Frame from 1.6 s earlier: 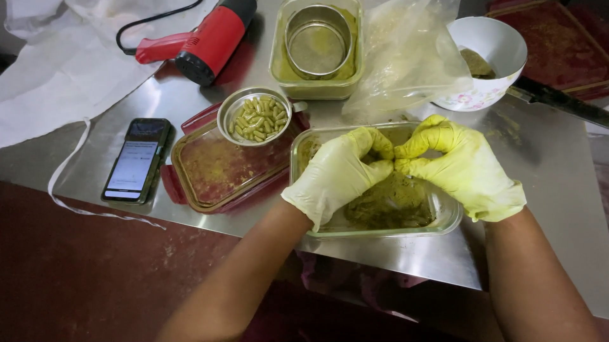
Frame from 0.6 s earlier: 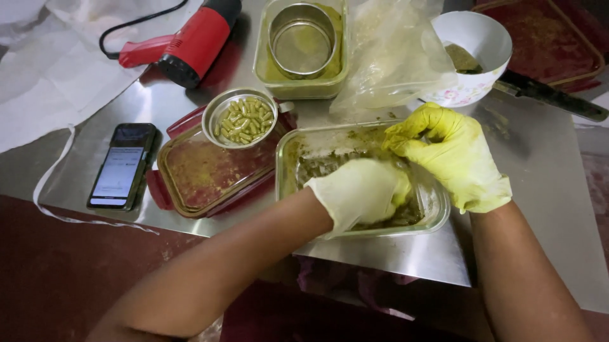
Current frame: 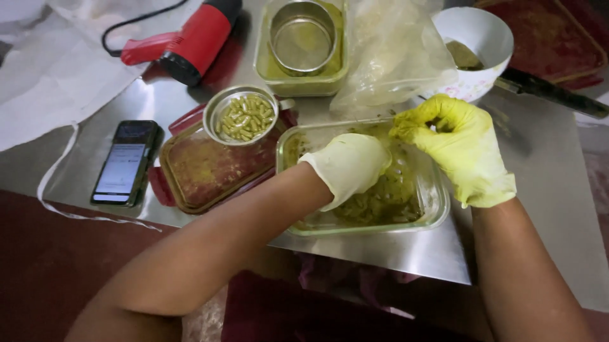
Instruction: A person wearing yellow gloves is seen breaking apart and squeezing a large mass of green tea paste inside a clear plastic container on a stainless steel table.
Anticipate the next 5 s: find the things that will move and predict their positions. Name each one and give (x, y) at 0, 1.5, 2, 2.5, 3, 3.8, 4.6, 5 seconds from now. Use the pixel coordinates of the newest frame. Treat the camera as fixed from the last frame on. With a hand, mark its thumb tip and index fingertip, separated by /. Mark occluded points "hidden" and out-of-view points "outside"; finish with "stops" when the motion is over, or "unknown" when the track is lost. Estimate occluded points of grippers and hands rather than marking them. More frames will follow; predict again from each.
left hand: (363, 185)/(379, 170) (354, 173)/(353, 172) (363, 175)/(380, 160) (354, 170)/(363, 167) (359, 180)/(366, 171) (388, 141)/(385, 126) (386, 140)/(381, 129) (387, 143)/(382, 134)
right hand: (399, 132)/(405, 126) (393, 136)/(397, 128) (394, 133)/(399, 126) (395, 134)/(396, 126) (395, 131)/(395, 121) (394, 133)/(398, 122) (389, 136)/(394, 122) (386, 144)/(395, 130)

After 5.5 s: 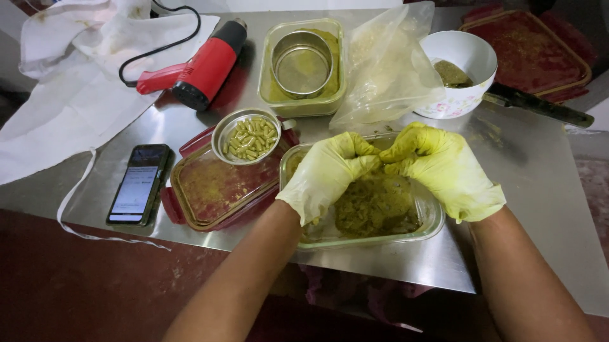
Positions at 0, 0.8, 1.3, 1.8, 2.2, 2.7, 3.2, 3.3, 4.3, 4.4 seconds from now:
left hand: (383, 162)/(381, 156) (324, 188)/(323, 183) (252, 136)/(244, 130) (406, 223)/(415, 210) (397, 186)/(381, 178) (372, 173)/(369, 160) (373, 169)/(370, 156) (372, 171)/(367, 157) (359, 154)/(357, 147) (359, 153)/(357, 146)
right hand: (378, 171)/(388, 159) (376, 149)/(378, 140) (375, 150)/(377, 143) (398, 132)/(397, 128) (399, 130)/(399, 129) (374, 156)/(375, 143) (383, 173)/(382, 158) (384, 172)/(381, 158) (359, 226)/(360, 213) (359, 206)/(360, 207)

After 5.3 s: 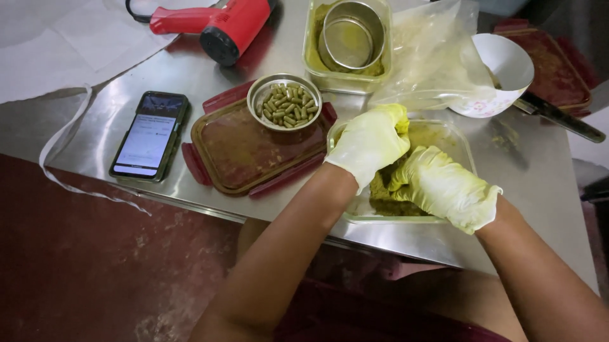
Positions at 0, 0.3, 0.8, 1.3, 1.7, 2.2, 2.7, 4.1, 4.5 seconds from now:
right hand: (398, 197)/(400, 196) (393, 189)/(397, 188) (400, 197)/(405, 194) (394, 198)/(399, 194) (391, 194)/(398, 189) (390, 190)/(398, 185) (384, 192)/(393, 186) (391, 172)/(401, 166) (393, 161)/(391, 155)

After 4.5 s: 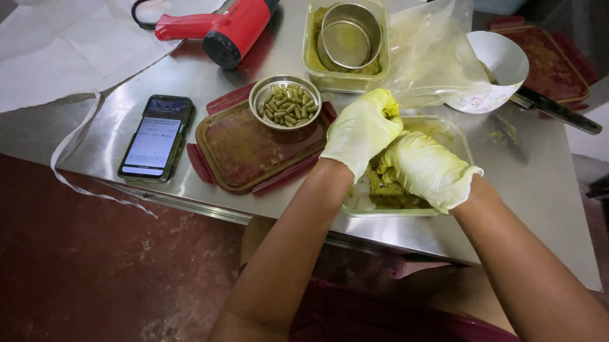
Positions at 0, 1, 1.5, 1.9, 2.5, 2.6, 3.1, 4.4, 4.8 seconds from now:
left hand: (405, 120)/(397, 113) (406, 120)/(396, 111) (405, 121)/(395, 113) (402, 122)/(394, 115) (423, 147)/(417, 135) (422, 148)/(416, 136) (422, 148)/(417, 136) (410, 152)/(411, 144) (410, 150)/(408, 144)
right hand: (392, 159)/(390, 154) (402, 167)/(413, 158) (394, 164)/(403, 156) (383, 185)/(391, 179) (429, 140)/(434, 133) (425, 141)/(431, 133) (413, 144)/(424, 135) (412, 150)/(422, 140) (411, 153)/(420, 142)

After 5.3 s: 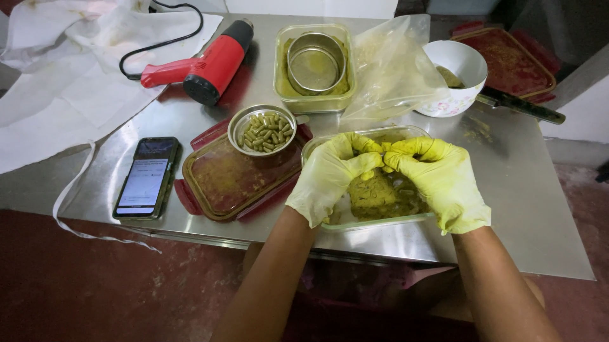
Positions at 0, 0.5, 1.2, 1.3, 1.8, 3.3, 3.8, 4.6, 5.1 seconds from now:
left hand: (378, 155)/(377, 151) (377, 156)/(377, 150) (377, 157)/(378, 152) (376, 154)/(371, 148) (364, 159)/(363, 152) (386, 176)/(382, 176) (385, 172)/(380, 167) (390, 168)/(389, 158) (383, 178)/(378, 176)
right hand: (379, 158)/(386, 147) (374, 166)/(387, 152) (374, 171)/(393, 156) (375, 168)/(390, 154) (384, 165)/(385, 157) (424, 132)/(422, 115) (410, 141)/(408, 131) (387, 166)/(394, 156) (410, 151)/(419, 142)

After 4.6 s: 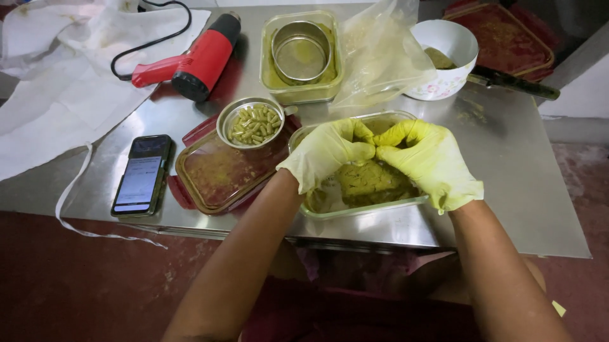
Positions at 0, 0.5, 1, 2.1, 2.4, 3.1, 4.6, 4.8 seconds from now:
left hand: (374, 153)/(374, 143) (373, 164)/(368, 163) (370, 183)/(366, 181) (375, 165)/(372, 166) (368, 173)/(361, 170) (365, 171)/(357, 170) (360, 165)/(355, 156) (368, 163)/(363, 158)
right hand: (370, 150)/(377, 140) (394, 134)/(402, 124) stops

